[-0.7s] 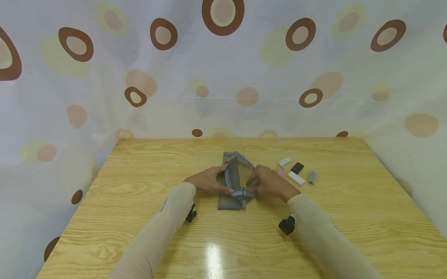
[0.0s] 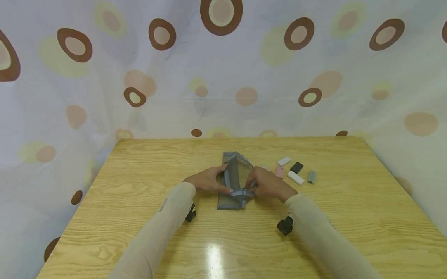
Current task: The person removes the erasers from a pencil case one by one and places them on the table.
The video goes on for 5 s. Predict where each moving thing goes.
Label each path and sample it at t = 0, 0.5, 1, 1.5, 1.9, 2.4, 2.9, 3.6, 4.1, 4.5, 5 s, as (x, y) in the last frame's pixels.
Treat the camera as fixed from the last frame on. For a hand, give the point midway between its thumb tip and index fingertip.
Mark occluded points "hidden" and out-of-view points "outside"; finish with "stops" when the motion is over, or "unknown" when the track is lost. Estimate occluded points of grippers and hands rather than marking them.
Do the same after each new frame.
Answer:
grey-green eraser: hidden hidden (251, 184) (255, 177) (263, 172) (277, 170) (292, 175) (301, 186) (300, 189) stops
right hand: (254, 188) (255, 185) (259, 180) (265, 174) (273, 170) (286, 168) (301, 174) (307, 184) (307, 188) stops

